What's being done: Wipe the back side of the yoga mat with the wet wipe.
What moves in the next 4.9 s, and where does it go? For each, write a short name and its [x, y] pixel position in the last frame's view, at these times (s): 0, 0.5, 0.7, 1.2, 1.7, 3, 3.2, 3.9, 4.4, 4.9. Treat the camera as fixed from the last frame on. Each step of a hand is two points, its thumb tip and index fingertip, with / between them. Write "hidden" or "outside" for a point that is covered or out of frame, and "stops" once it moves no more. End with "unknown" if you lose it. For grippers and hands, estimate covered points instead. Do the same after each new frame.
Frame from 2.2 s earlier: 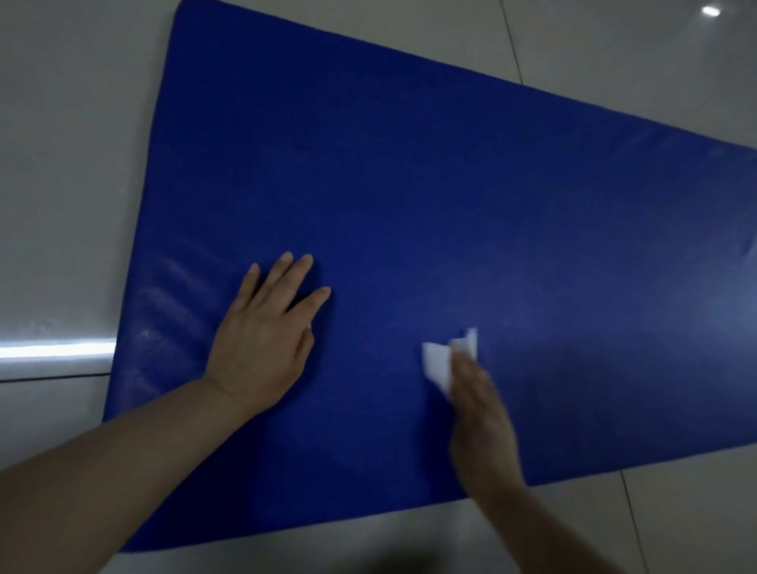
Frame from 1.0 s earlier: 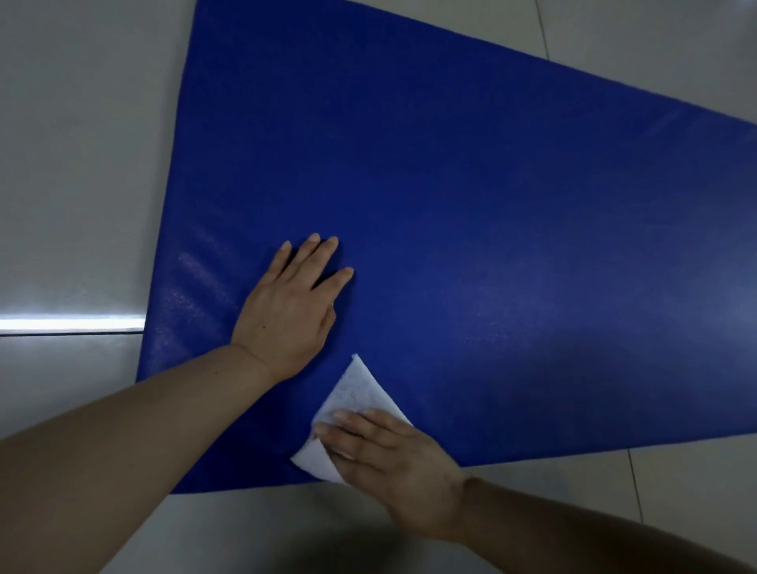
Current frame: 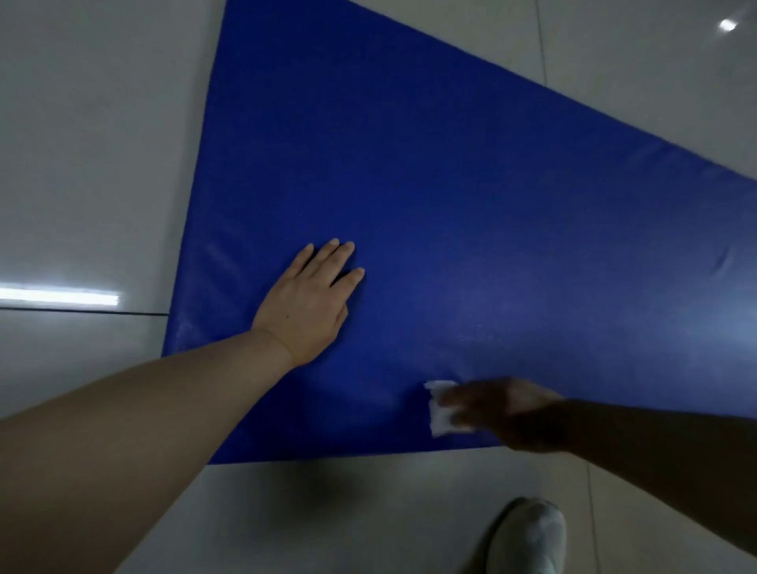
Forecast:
white wet wipe: [447, 407] [506, 266] [534, 242] [582, 131] [512, 78] [468, 64] [494, 67] [465, 61] [513, 84] [497, 83]
left hand: [335, 299]/[350, 267] [334, 306]/[347, 270] [329, 306]/[344, 279] [453, 167]/[439, 129] [446, 175]/[425, 146] [446, 170]/[429, 151] stops
right hand: [452, 430]/[436, 438] [523, 253]/[512, 251] [553, 229]/[539, 225] [582, 142]/[572, 139] [517, 109]/[525, 67] [454, 88]/[448, 43] [497, 102]/[490, 53] [459, 86]/[451, 48] [489, 91]/[494, 61] [479, 109]/[490, 65]

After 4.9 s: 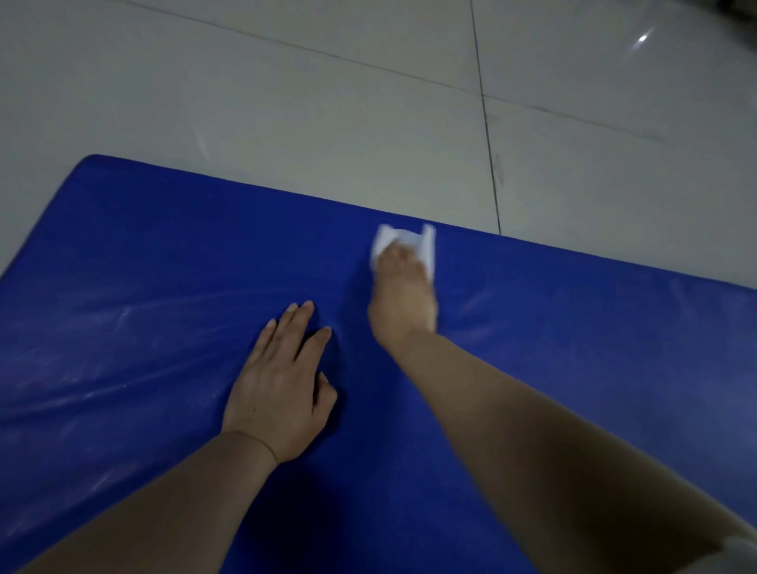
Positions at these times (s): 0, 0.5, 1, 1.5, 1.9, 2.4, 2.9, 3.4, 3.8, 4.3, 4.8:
white wet wipe: [405, 249] [464, 294] [459, 320] [423, 333] [492, 328] [524, 306] [541, 439] [452, 445] [343, 495] [366, 565] outside
left hand: [320, 372]/[316, 332] [320, 371]/[319, 336] [318, 368]/[319, 334] [316, 370]/[319, 333] [315, 364]/[322, 325] [293, 393]/[296, 337] [304, 399]/[298, 339] [253, 455]/[263, 401] [252, 465]/[260, 409] [253, 473]/[262, 409] [252, 474]/[263, 411]
right hand: [384, 279]/[394, 228] [451, 333]/[457, 285] [446, 357]/[443, 303] [415, 371]/[407, 326] [483, 371]/[489, 319] [508, 355]/[511, 314] [506, 480]/[516, 412] [419, 490]/[425, 425] outside/[285, 488] outside/[297, 568] outside

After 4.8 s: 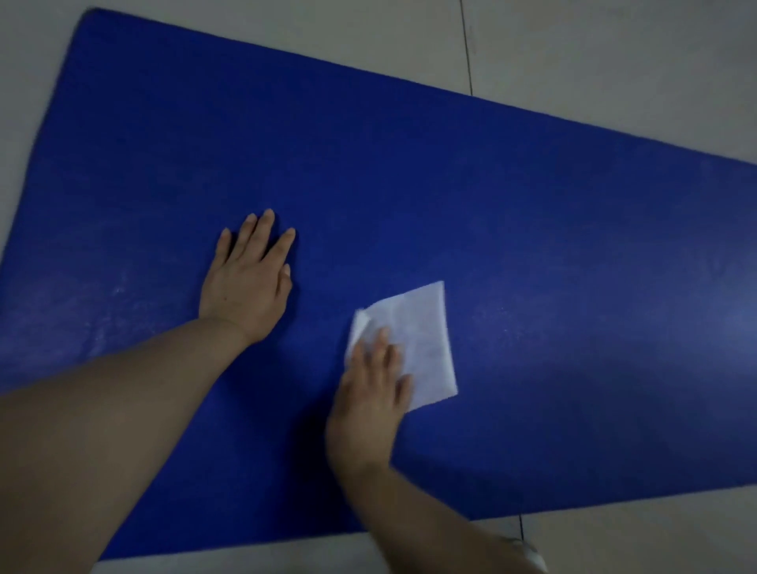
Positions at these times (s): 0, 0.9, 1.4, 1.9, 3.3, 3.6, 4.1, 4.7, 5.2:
white wet wipe: [403, 347] [364, 369] [311, 443] [375, 471] [478, 253] [504, 100] [416, 80] [488, 98] [464, 107]
left hand: [282, 262]/[283, 224] [295, 326]/[303, 296] [296, 321]/[300, 290] [296, 321]/[298, 289] [384, 175]/[381, 139] [383, 182]/[373, 163] stops
right hand: [357, 375]/[371, 321] [322, 436]/[317, 387] [304, 529]/[261, 496] [436, 524]/[372, 523] [509, 218]/[491, 212] [521, 102]/[504, 113] [429, 117]/[417, 74] [499, 112]/[492, 99] [492, 136]/[465, 110]

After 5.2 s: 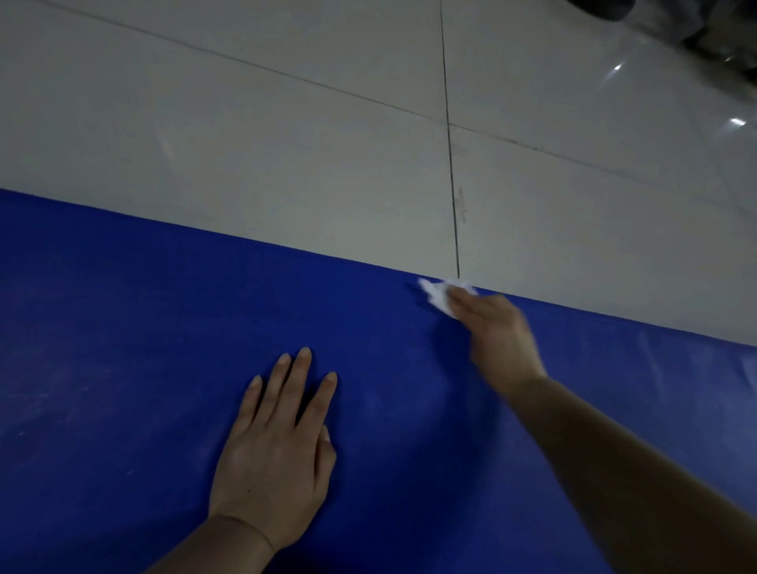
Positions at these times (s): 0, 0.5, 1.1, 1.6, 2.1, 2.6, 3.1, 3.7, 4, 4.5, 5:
white wet wipe: [447, 296] [405, 286] [471, 318] [471, 317] [558, 365] [418, 355] [395, 377] [401, 417] [549, 443] [411, 447] [536, 467]
left hand: [321, 428]/[319, 379] [321, 429]/[319, 383] [315, 425]/[313, 376] [326, 417]/[320, 371] [327, 429]/[318, 384] [324, 421]/[316, 371] [312, 420]/[310, 372] [316, 423]/[308, 373] [309, 422]/[311, 370] [301, 415]/[311, 369] [302, 441]/[310, 392]
right hand: [482, 336]/[448, 300] [393, 290]/[383, 268] [472, 358]/[480, 310] [469, 355]/[476, 309] [599, 353]/[601, 353] [398, 392]/[392, 327] [369, 412]/[360, 348] [372, 454]/[369, 387] [523, 460]/[526, 403] [394, 504]/[380, 437] [507, 494]/[521, 438]

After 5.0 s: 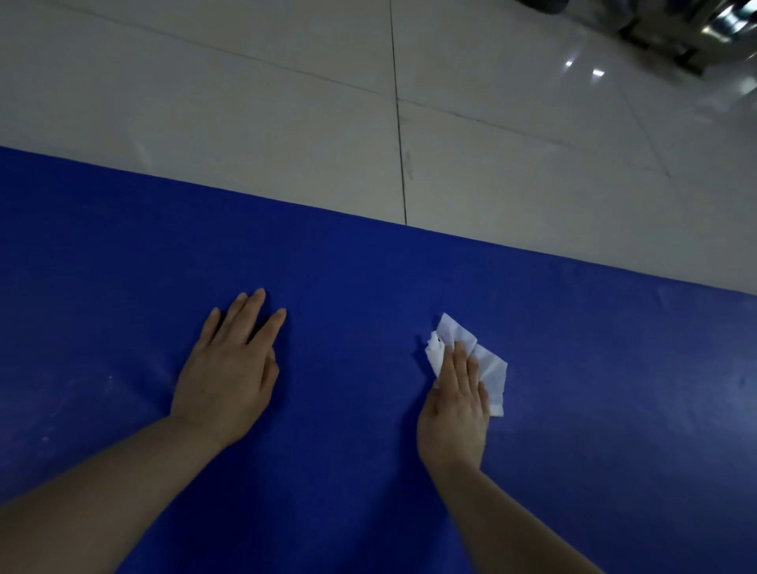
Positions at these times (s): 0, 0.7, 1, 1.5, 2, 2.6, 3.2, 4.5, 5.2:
white wet wipe: [468, 362] [420, 337] [325, 366] [363, 389] [369, 397] [333, 377] [342, 429] [499, 444] [393, 484]
left hand: [266, 345]/[273, 311] [264, 355]/[271, 320] [269, 352]/[268, 323] [263, 356]/[268, 319] [265, 357]/[270, 316] [262, 350]/[265, 327] [265, 445]/[267, 413] stops
right hand: [446, 387]/[456, 341] [397, 361]/[402, 316] [286, 416]/[281, 364] [323, 444]/[324, 385] [339, 444]/[328, 389] [306, 423]/[291, 375] [319, 491]/[308, 432] [480, 473]/[477, 419] [378, 553]/[353, 483]

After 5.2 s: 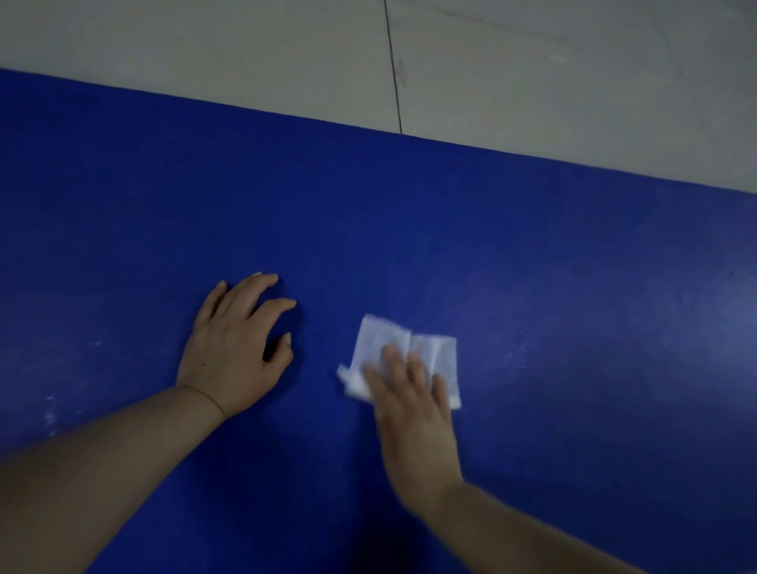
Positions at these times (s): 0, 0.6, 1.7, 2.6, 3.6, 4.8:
white wet wipe: [401, 365] [410, 374] [484, 327] [318, 451] [470, 414] [432, 388]
left hand: [285, 333]/[282, 308] [284, 351]/[280, 315] [311, 451]/[298, 347] [257, 412]/[271, 374] [251, 456]/[263, 406] [202, 516]/[222, 458]
right hand: [391, 418]/[366, 365] [368, 439]/[369, 376] [447, 345]/[458, 296] [274, 491]/[241, 460] [450, 425]/[436, 395] [405, 383]/[386, 379]

